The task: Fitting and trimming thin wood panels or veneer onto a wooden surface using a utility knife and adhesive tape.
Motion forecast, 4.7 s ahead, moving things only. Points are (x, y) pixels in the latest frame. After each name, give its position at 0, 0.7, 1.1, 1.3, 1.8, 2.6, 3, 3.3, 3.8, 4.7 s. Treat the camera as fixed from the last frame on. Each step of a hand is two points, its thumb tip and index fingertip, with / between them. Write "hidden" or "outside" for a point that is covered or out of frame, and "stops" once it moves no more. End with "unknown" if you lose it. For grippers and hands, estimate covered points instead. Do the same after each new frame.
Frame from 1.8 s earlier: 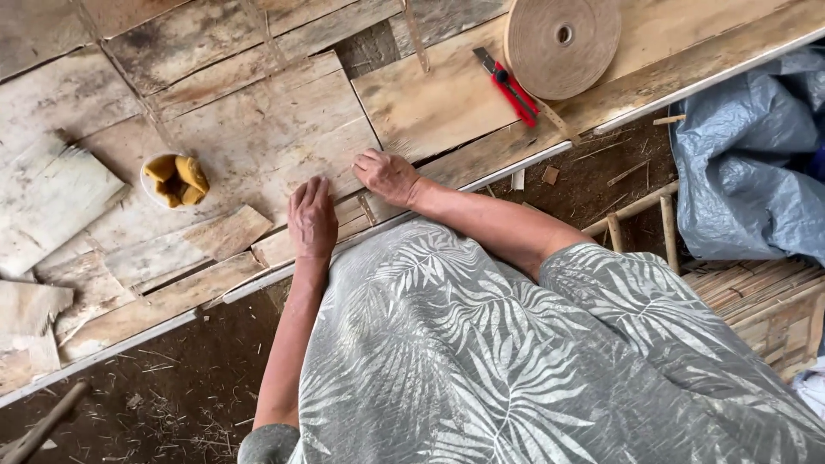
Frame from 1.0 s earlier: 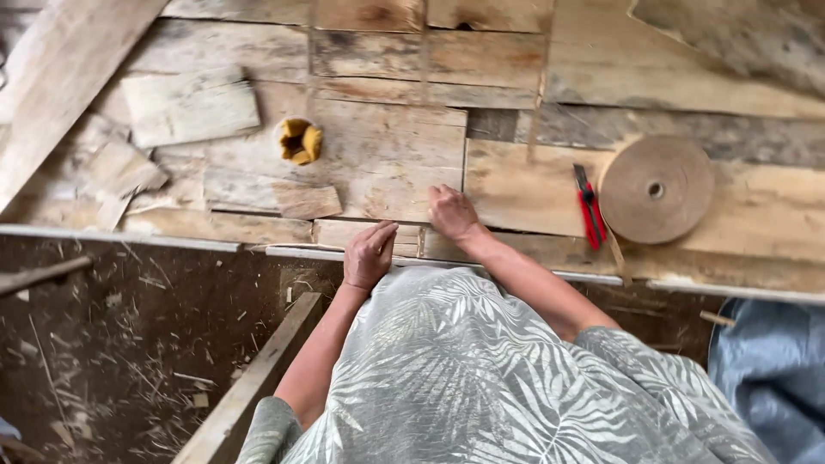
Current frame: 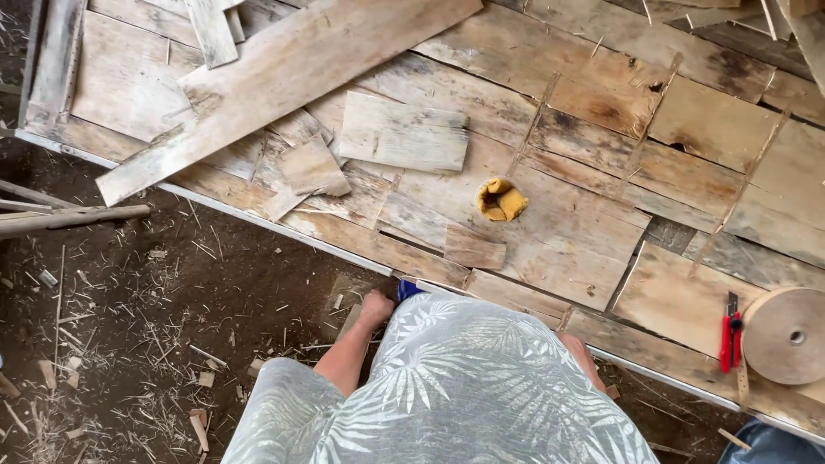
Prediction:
small tan veneer offcut: (313, 169) (313, 169) (313, 169) (325, 171) (346, 184) stops
long brown veneer strip: hidden hidden hidden hidden hidden (308, 135) (312, 141) (293, 159) (394, 187) (402, 149)
narrow pale veneer strip: (285, 202) (285, 202) (285, 202) (285, 202) (285, 202) (285, 202) (285, 202) (285, 202) (285, 202) (308, 175)
left hand: (388, 295)/(385, 302) (372, 276)/(375, 280) (307, 173)/(269, 172) (316, 164)/(277, 154) (323, 135)/(269, 140) (328, 140)/(267, 143) (307, 145)/(305, 155) (284, 171)/(286, 185) (370, 228)/(369, 222) (286, 195)/(278, 196)
right hand: (549, 340)/(547, 338) (540, 321)/(537, 319) (521, 321)/(519, 312) (510, 329)/(508, 318) (471, 295)/(475, 295) (460, 298)/(465, 291) (464, 286)/(468, 283) (464, 277)/(466, 274) (411, 228)/(416, 219) (399, 222)/(401, 211)

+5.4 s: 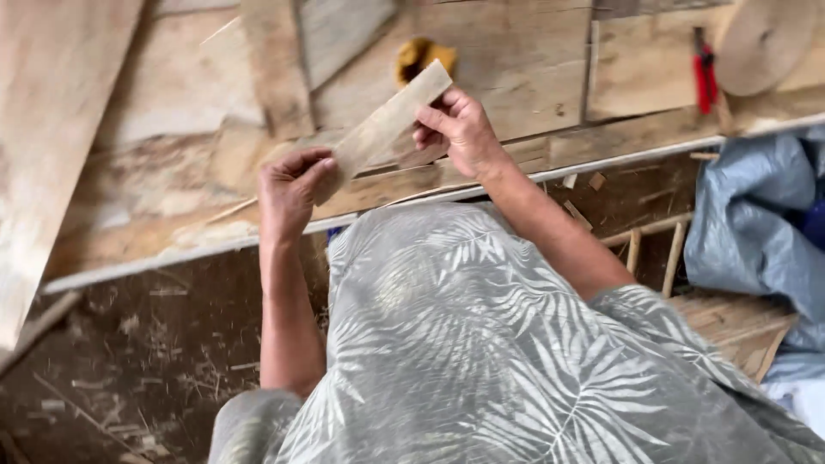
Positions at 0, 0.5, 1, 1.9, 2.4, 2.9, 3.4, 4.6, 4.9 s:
weathered gray veneer strip: (340, 153) (340, 153) (340, 153) (340, 153) (340, 153) (340, 153) (340, 153) (244, 124) (421, 91)
small tan veneer offcut: (241, 155) (241, 155) (241, 155) (241, 155) (249, 151) (229, 168) (214, 177) (225, 154) (228, 148)
narrow pale veneer strip: (383, 129) outside outside outside (304, 13) hidden hidden hidden hidden
small reddish-tan veneer piece: (419, 142) (419, 142) (419, 142) (419, 142) (419, 142) (419, 142) (415, 145) (388, 148) (398, 149)
left hand: (333, 160)/(330, 152) (564, 55)/(566, 26) (583, 45)/(588, 5) (543, 117)/(537, 112) (269, 165)/(199, 160) (195, 181)/(187, 180) (190, 188)/(185, 191) (196, 145)/(200, 152) (417, 103)/(405, 100)
right hand: (418, 112)/(418, 108) (727, 8)/(725, 18) outside outside outside (365, 96)/(361, 86) (411, 159)/(400, 115) (405, 147)/(397, 114) (518, 84)/(518, 79)

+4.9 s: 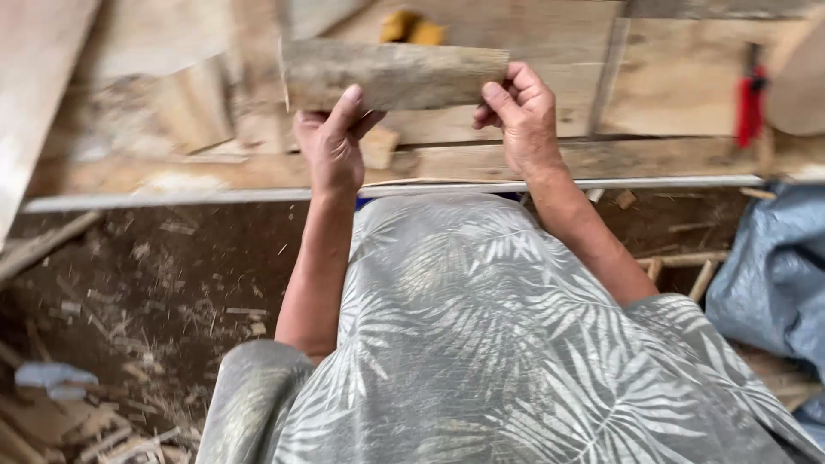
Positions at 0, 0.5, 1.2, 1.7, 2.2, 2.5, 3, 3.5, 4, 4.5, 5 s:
weathered gray veneer strip: (394, 76) (682, 17) (578, 17) (578, 13) (578, 13) (581, 12) (581, 15) (580, 16) (587, 15) (600, 10) (580, 25)
left hand: (357, 90)/(350, 84) (593, 31)/outside (534, 7)/outside outside outside outside (594, 10)/outside (598, 10)/outside (594, 19)/outside outside outside
right hand: (486, 85)/(490, 79) (787, 23)/(799, 19) (679, 7)/outside outside outside outside outside outside outside outside outside

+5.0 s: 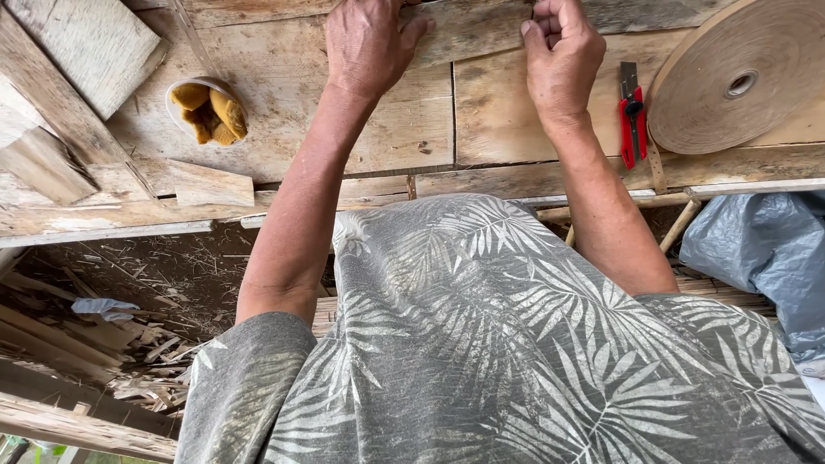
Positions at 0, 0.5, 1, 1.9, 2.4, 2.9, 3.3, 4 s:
left hand: (425, 23)/(407, 8) (412, 22)/(414, 44) (425, 75)/(413, 18) (425, 65)/outside stops
right hand: (528, 24)/(534, 15) (562, 39)/(542, 17) (532, 40)/(546, 10) (539, 29)/(546, 13) (543, 26)/(543, 11) (537, 19)/(538, 14) (537, 20)/(537, 25) (536, 28)/(535, 5)

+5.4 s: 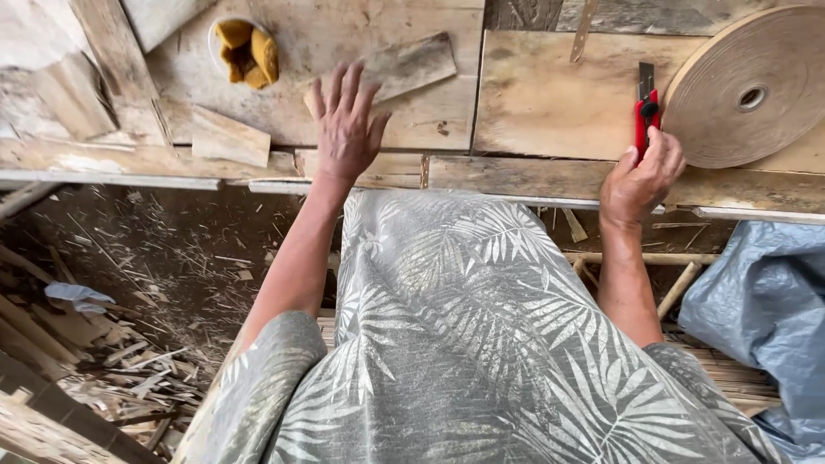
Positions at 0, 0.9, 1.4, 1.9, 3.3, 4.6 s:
red utility knife: (646, 113) (631, 107) (615, 109) (457, 95) (451, 92) (451, 90)
weathered gray veneer strip: (387, 73) (375, 79) (369, 84) stops
left hand: (389, 110)/(380, 84) (401, 89)/(389, 41) (407, 78)/(403, 37) (433, 91)/(420, 47) (432, 82)/(422, 53) (430, 80)/(423, 53)
right hand: (638, 150)/(652, 128) (624, 116)/(647, 102) (609, 122)/(620, 120) (471, 106)/(471, 72) (469, 119)/(469, 81) (467, 120)/(471, 81)

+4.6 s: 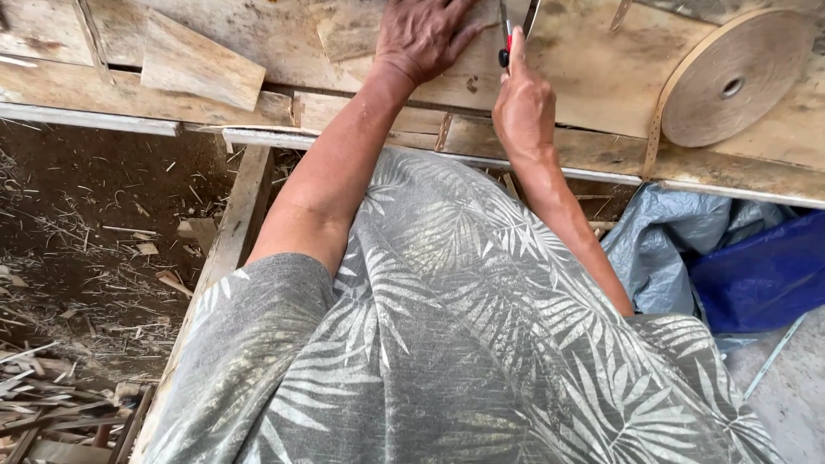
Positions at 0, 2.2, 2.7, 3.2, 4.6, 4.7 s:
red utility knife: (507, 39) (505, 11) (504, 24) (506, 59) (602, 146) (602, 146)
weathered gray veneer strip: (402, 19) (398, 14) hidden hidden (461, 158) (461, 161)
right hand: (506, 75)/(524, 32) (504, 48)/outside (505, 49)/outside (508, 90)/(525, 49) (514, 166)/(509, 159) (512, 167)/(511, 159)

